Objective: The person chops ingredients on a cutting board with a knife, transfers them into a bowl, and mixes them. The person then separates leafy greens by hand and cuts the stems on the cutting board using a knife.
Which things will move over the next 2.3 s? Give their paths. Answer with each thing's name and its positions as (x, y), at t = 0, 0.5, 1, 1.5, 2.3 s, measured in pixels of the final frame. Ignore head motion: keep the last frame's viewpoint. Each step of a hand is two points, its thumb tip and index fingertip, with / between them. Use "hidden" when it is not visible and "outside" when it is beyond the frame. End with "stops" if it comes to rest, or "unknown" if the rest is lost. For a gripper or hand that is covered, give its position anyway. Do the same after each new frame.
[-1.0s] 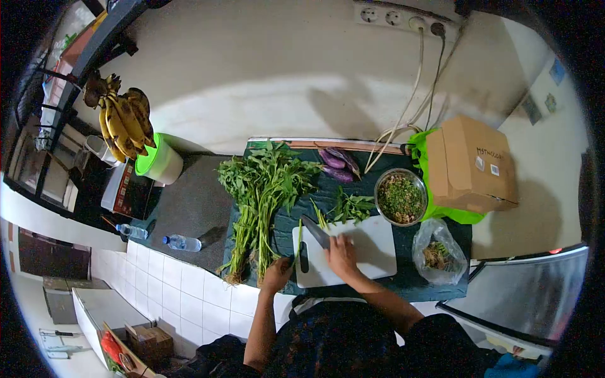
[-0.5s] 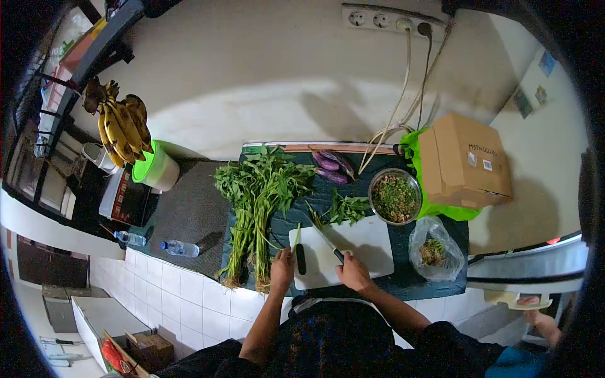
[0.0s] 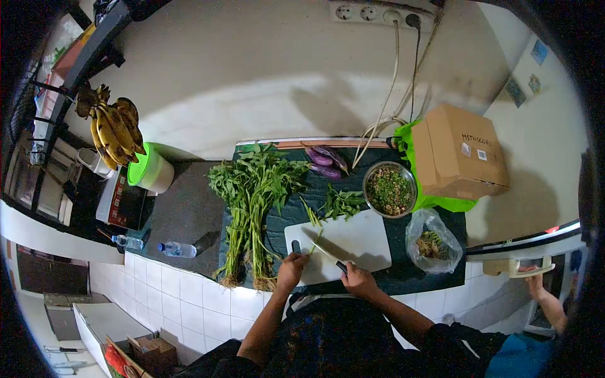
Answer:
kitchen knife with black handle: (328, 254) (324, 253) (314, 248) (329, 249) (327, 256)
left hand: (303, 262)/(308, 256) (301, 263)/(307, 256) (303, 264)/(308, 259) (317, 254)/(319, 248) (302, 262)/(304, 258)
right hand: (344, 274)/(350, 268) (342, 274)/(346, 261) (334, 267)/(337, 258) (342, 269)/(348, 262) (346, 277)/(350, 267)

